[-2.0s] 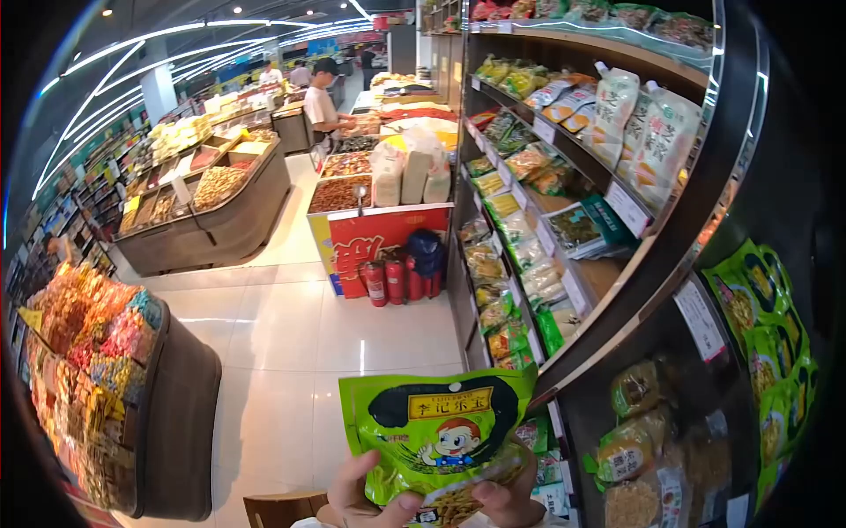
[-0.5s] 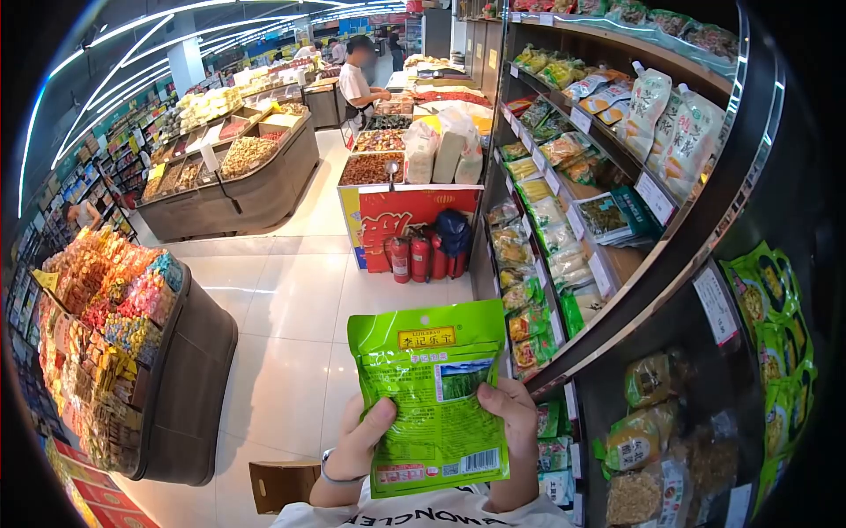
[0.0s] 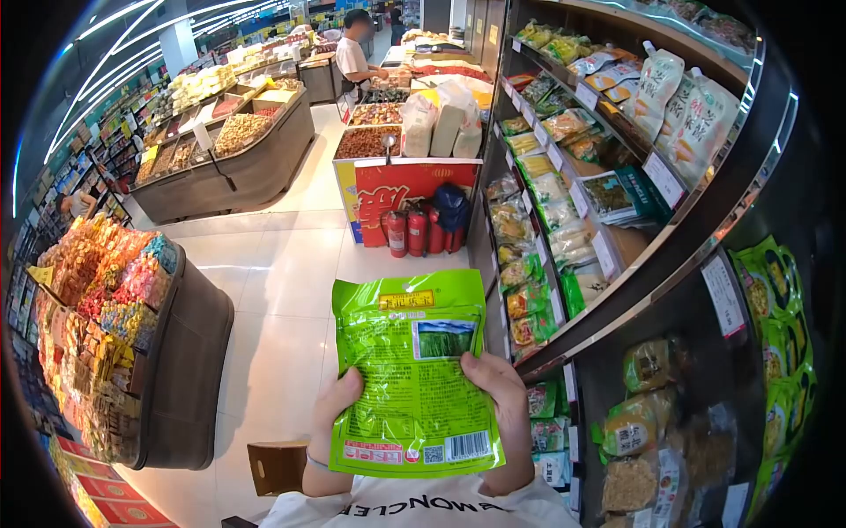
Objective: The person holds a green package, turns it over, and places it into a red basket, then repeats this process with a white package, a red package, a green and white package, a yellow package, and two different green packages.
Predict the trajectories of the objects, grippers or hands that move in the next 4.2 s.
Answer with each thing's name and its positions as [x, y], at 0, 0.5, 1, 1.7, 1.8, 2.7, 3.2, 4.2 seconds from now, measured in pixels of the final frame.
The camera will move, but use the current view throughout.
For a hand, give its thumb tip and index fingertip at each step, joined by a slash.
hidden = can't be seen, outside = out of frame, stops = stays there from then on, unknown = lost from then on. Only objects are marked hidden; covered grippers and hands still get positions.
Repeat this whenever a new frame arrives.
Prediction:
green pickled bean pouch with cartoon: [414, 375] [448, 368] [389, 368] [410, 385] [415, 384] [416, 363] [434, 361] [433, 414]
left hand: [371, 372]/[388, 350] [419, 400]/[381, 312] [338, 363]/[388, 331] [376, 366]/[416, 352] [379, 364]/[414, 350] [365, 353]/[406, 339] [402, 366]/[414, 352] [409, 411]/[409, 413]
right hand: [478, 357]/[440, 357] [489, 391]/[467, 355] [440, 377]/[470, 329] [475, 376]/[445, 353] [479, 377]/[449, 355] [458, 381]/[449, 344] [470, 386]/[465, 374] [454, 430]/[458, 428]

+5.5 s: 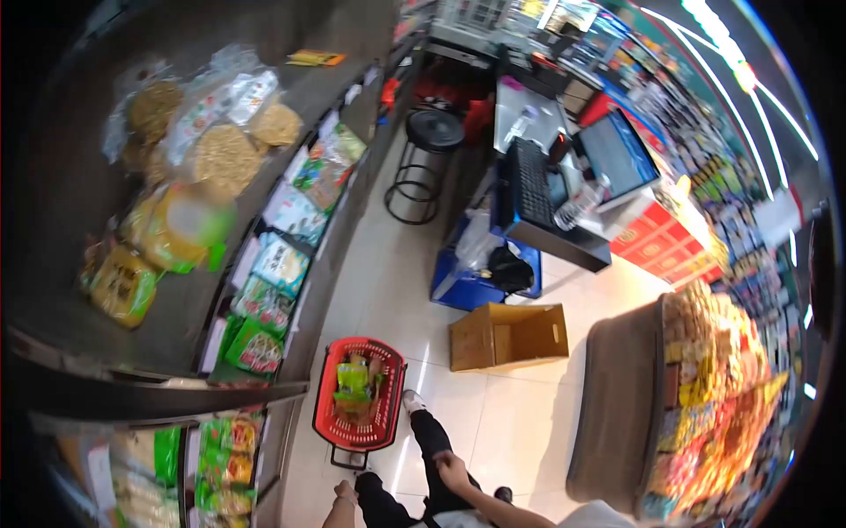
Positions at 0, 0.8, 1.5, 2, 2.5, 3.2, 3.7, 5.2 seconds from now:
red shopping basket: [360, 393] [363, 402] [350, 438] [336, 473] [328, 505] outside outside hidden
left hand: [345, 479]/[342, 482] [327, 462]/[340, 472] [317, 512]/[327, 509] outside outside outside outside unknown
right hand: [441, 462]/[437, 459] [412, 511]/[410, 505] [355, 481]/[353, 471] [345, 507]/[346, 495] outside/[337, 523] outside outside unknown

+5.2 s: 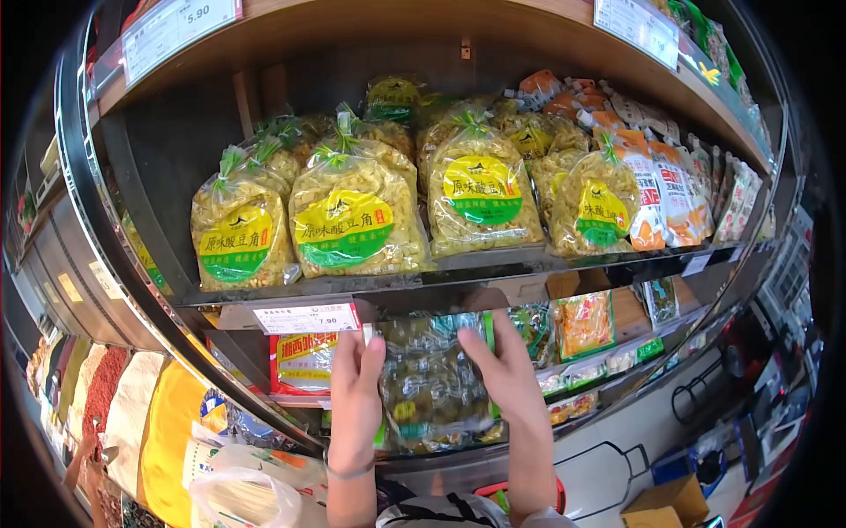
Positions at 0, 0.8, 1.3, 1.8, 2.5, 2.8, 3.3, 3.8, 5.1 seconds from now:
white pouch of dark pickled greens: [434, 376] [465, 441] [449, 443] [443, 409] [442, 390] [497, 404] [414, 411] [372, 413] [345, 440]
left hand: [378, 344]/[376, 350] [461, 519]/[430, 473] [513, 510]/[477, 450] [413, 455]/[407, 420] [378, 437]/[379, 408] [405, 433]/[429, 424] [327, 451]/[343, 424] [318, 470]/[321, 448] outside/[344, 462]
right hand: [463, 340]/[468, 319] [529, 488]/[523, 426] outside/[508, 480] [491, 491]/[488, 462] [480, 469]/[472, 433] [471, 444]/[444, 418] [433, 435]/[428, 409] [403, 445]/[391, 404] outside/[341, 513]

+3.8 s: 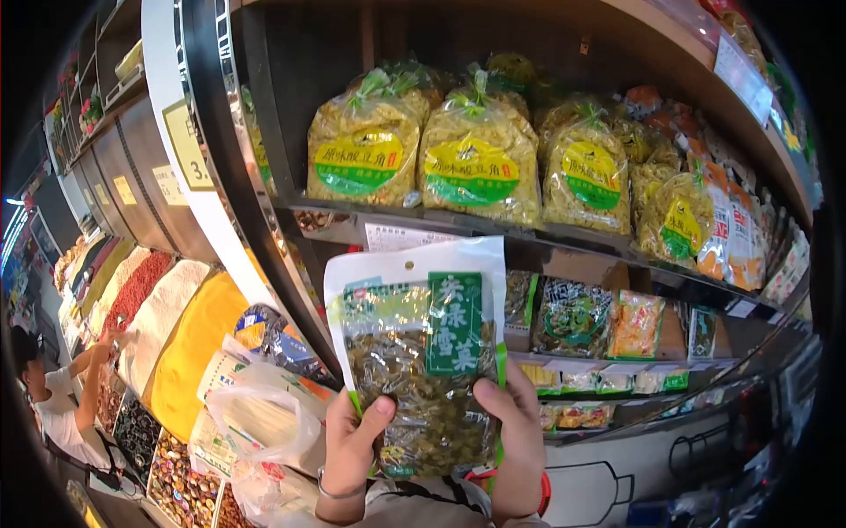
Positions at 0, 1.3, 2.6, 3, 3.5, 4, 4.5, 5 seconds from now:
white pouch of dark pickled greens: [423, 359] [387, 378] [513, 502] stops
red pouch of pickled vegetables: [379, 288] [379, 288] [379, 288] [379, 288] [379, 288] [374, 276] [405, 336] [387, 386]
left hand: [384, 395]/[388, 375] [370, 459]/[403, 395] [553, 431]/[559, 435] [527, 467]/[532, 455] [412, 377]/[407, 371] [374, 288]/[356, 268] [371, 338]/[371, 314] [323, 392]/[327, 353]
right hand: [478, 385]/[471, 345] [408, 464]/[398, 442] [500, 522]/[495, 526] [490, 438]/[495, 432] [417, 329]/[417, 319] [394, 275]/[403, 266] [434, 322]/[431, 304] [425, 391]/[408, 362]

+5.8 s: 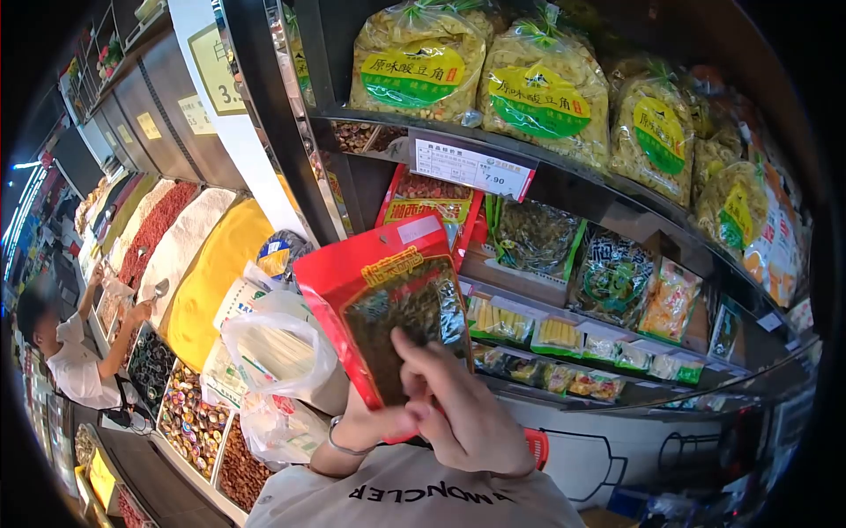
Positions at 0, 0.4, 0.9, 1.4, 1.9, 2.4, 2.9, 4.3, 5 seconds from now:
red pouch of pickled vegetables: [394, 321] [398, 332] [406, 334] [458, 338] [459, 369] [511, 417] [512, 463] hidden hidden
green and white bamboo shoot pouch: [500, 319] [500, 319] [500, 319] [500, 319] [500, 319] [500, 319] [500, 319] [500, 346] [540, 378]
left hand: [399, 425]/[408, 340] [345, 373]/[372, 323] [347, 376]/[382, 322] [436, 394]/[444, 316] [412, 384]/[447, 354] [495, 410]/[500, 404] [499, 438]/[502, 443] [503, 330]/[506, 321] [495, 351]/[503, 343]
right hand: [407, 411]/[407, 344] [460, 386]/[461, 346] [465, 397]/[458, 354] [451, 412]/[461, 396] [488, 399]/[494, 373] [540, 429]/[529, 423] [505, 478]/[494, 479] [532, 336]/[550, 325] [604, 382]/[589, 361]

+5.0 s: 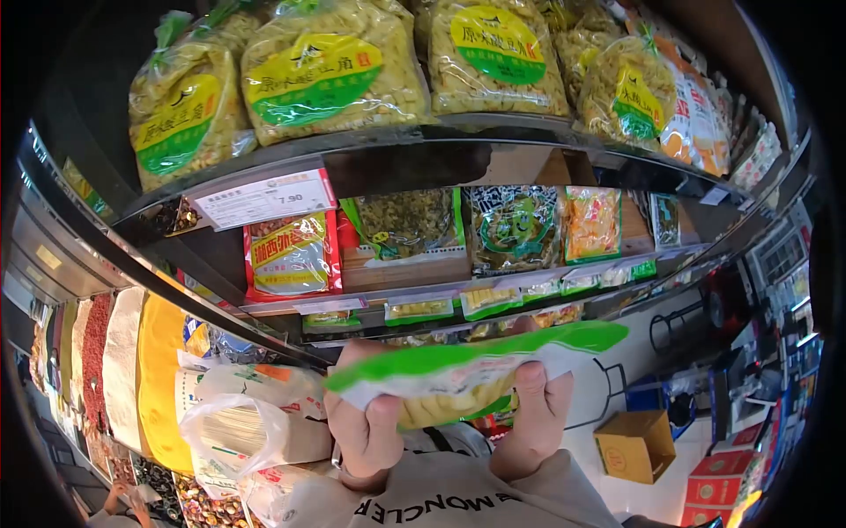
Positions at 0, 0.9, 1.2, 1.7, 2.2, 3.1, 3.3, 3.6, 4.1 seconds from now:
green and white bamboo shoot pouch: [463, 376] [448, 332] [493, 322] [448, 308] [473, 323] [543, 315] [462, 303] [463, 327] [542, 360]
left hand: [380, 388]/[396, 365] [386, 377]/[393, 349] [433, 366]/[413, 324] [462, 367]/[481, 296] [437, 363]/[460, 334] [470, 342]/[442, 281] [447, 371]/[494, 298] [413, 348]/[463, 324] [504, 375]/[516, 351]
right hand: [532, 366]/[508, 343] [473, 376]/[464, 337] [518, 370]/[509, 328] [490, 380]/[480, 328] [510, 384]/[504, 349] [518, 391]/[538, 352] [469, 386]/[480, 337] [515, 371]/[536, 335] [555, 403]/[555, 378]

